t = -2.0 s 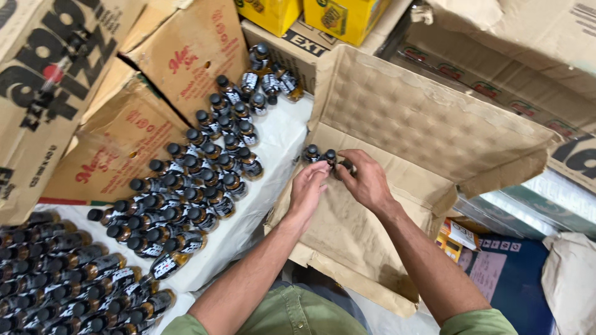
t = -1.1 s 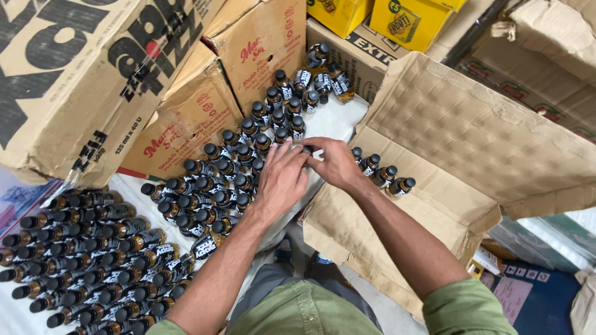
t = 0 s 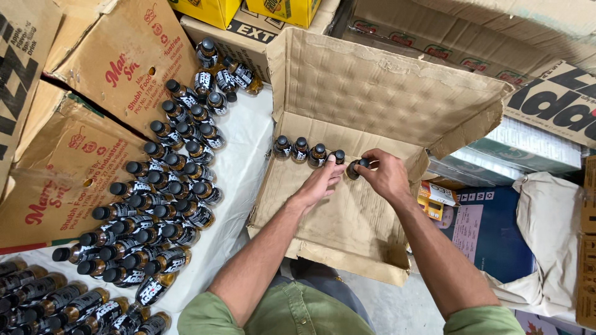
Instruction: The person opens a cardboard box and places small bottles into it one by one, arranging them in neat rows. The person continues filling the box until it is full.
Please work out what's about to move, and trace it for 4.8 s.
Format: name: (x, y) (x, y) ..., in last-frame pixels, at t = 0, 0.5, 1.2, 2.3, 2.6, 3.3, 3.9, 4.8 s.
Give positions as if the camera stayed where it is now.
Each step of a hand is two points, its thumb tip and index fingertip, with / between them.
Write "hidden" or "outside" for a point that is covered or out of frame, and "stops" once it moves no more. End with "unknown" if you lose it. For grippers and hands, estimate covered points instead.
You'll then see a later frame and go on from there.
small black-capped drink bottle: (209, 194) (209, 194) (209, 194) (207, 184) (249, 176) (370, 181) (369, 172) (368, 171)
left hand: (333, 155)/(345, 166) (311, 152)/(327, 164) (309, 176)/(311, 163) (195, 208)/(188, 186) (251, 202)/(240, 167) (344, 197)/(348, 173) (354, 193)/(357, 177) (374, 188)/(374, 167)
right hand: (356, 169)/(363, 158) (350, 168)/(355, 157) (321, 162)/(316, 148) (195, 197)/(197, 180) (238, 183)/(251, 171) (376, 188)/(380, 177) (377, 178)/(377, 167) (380, 166)/(380, 153)

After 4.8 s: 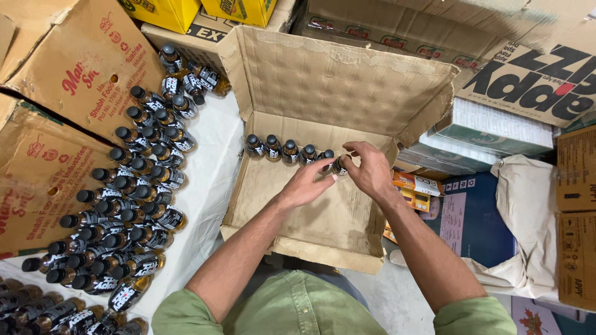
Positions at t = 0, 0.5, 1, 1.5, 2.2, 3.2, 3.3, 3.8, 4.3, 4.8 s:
small black-capped drink bottle: (168, 216) (168, 216) (165, 217) (165, 214) (256, 197) (371, 179) (370, 174) (364, 165) stops
left hand: (334, 178)/(336, 159) (254, 208)/(252, 186) (141, 235)/(133, 218) (142, 238)/(130, 227) (236, 215)/(235, 193) (346, 199)/(348, 185) (350, 197)/(351, 183) (348, 190)/(348, 178) (341, 189)/(342, 175) (312, 193)/(313, 175)
right hand: (344, 158)/(344, 145) (255, 196)/(248, 187) (153, 229)/(139, 215) (144, 236)/(149, 217) (243, 194)/(241, 182) (377, 186)/(374, 172) (375, 182)/(373, 168) (369, 167)/(368, 152) (367, 164)/(369, 150) (328, 170)/(324, 155)

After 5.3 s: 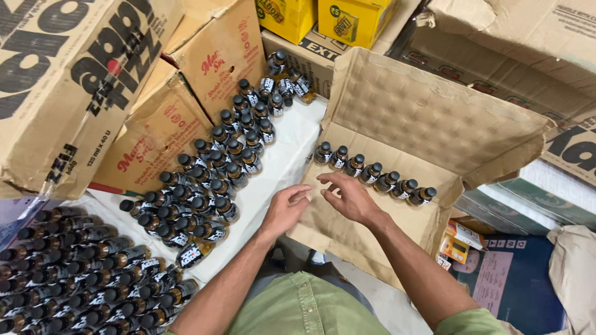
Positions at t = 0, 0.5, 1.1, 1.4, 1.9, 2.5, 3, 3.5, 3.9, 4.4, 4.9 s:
small black-capped drink bottle: (237, 175) (251, 159) (263, 165) (303, 174) (394, 217) (444, 209) (442, 202) (445, 202) (445, 202) hidden hidden
left hand: (309, 199)/(313, 187) (232, 161)/(230, 156) (230, 161)/(246, 154) (279, 165)/(295, 167) (390, 209)/(397, 216) (452, 195)/(448, 205) (432, 182)/(433, 195) (423, 202)/(419, 189) (357, 184)/(357, 171) (275, 144)/(269, 135) (243, 121)/(253, 122)
right hand: (323, 193)/(319, 179) (248, 164)/(241, 147) (251, 166)/(252, 151) (298, 176)/(302, 164) (408, 224)/(411, 209) (458, 212)/(458, 199) (452, 206)/(454, 191) (454, 196)/(457, 185) (375, 183)/(374, 167) (282, 140)/(281, 124) (265, 128)/(262, 117)

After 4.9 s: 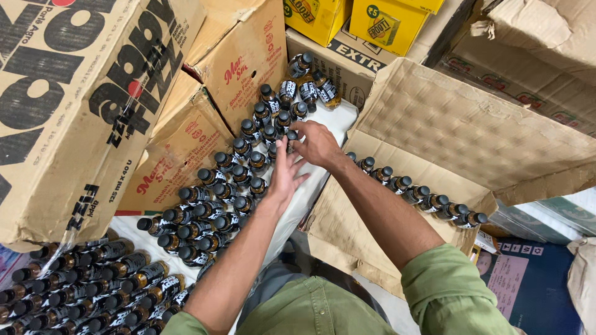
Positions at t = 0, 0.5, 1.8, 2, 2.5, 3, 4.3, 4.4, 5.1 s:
small black-capped drink bottle: (292, 140) (324, 155) (341, 175) (342, 175) hidden hidden (339, 175) stops
small black-capped drink bottle: (277, 153) (277, 153) (277, 153) (277, 153) (277, 153) (283, 156) (363, 182) stops
left hand: (276, 140)/(282, 136) (300, 152)/(319, 147) (329, 162)/(337, 171) (333, 172)/(334, 168) (284, 164)/(275, 160) (258, 161)/(272, 156) (349, 172)/(359, 179) (348, 171)/(358, 178) (348, 173)/(360, 183)
right hand: (294, 142)/(290, 128) (327, 158)/(326, 144) (357, 178)/(350, 161) (353, 173)/(348, 159) (301, 160)/(295, 143) (285, 162)/(278, 149) (364, 193)/(370, 181) (363, 191)/(369, 180) (370, 190)/(373, 178)

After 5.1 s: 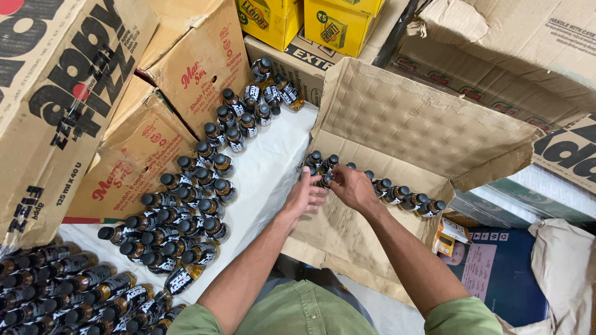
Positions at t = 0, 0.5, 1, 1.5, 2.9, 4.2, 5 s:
small black-capped drink bottle: (224, 190) (224, 190) (224, 190) (240, 195) (343, 188) hidden (335, 184)
left hand: (306, 167)/(321, 178) (287, 196)/(287, 186) (208, 211)/(205, 199) (221, 206)/(237, 196) (327, 177)/(335, 185) (297, 186)/(299, 178) (250, 80)/(253, 78)
right hand: (330, 184)/(333, 173) (299, 194)/(294, 183) (230, 199)/(220, 174) (244, 205)/(236, 195) (341, 183)/(345, 180) (318, 174)/(316, 163) (262, 83)/(263, 64)

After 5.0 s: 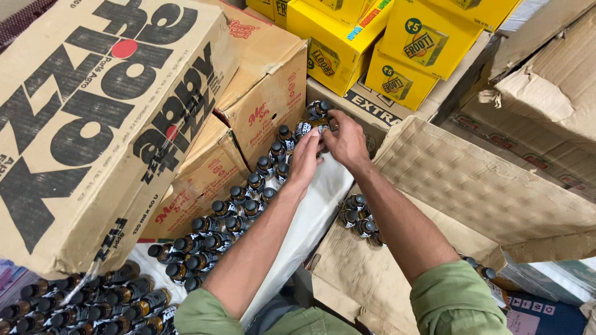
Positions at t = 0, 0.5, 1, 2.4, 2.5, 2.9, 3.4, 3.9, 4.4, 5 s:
small black-capped drink bottle: (319, 111) (323, 106) (331, 118) (454, 280) (458, 282) (465, 296) (465, 296) hidden hidden hidden
small black-capped drink bottle: (314, 152) (314, 152) (314, 152) (314, 152) (314, 152) (314, 152) (314, 152) (314, 152) (314, 159) (332, 183)
left hand: (318, 131)/(318, 125) (315, 85)/(319, 95) (296, 103)/(314, 101) (419, 231)/(421, 238) (417, 231)/(419, 238) (404, 235)/(408, 241) (387, 243)/(392, 234) (341, 184)/(341, 178) (308, 153)/(313, 152) (324, 183)/(331, 178)
right hand: (325, 131)/(328, 112) (320, 109)/(323, 96) (329, 124)/(336, 111) (411, 261)/(416, 251) (410, 260)/(415, 249) (412, 266)/(415, 245) (400, 249)/(399, 239) (344, 193)/(346, 175) (314, 162)/(313, 147) (334, 190)/(335, 174)

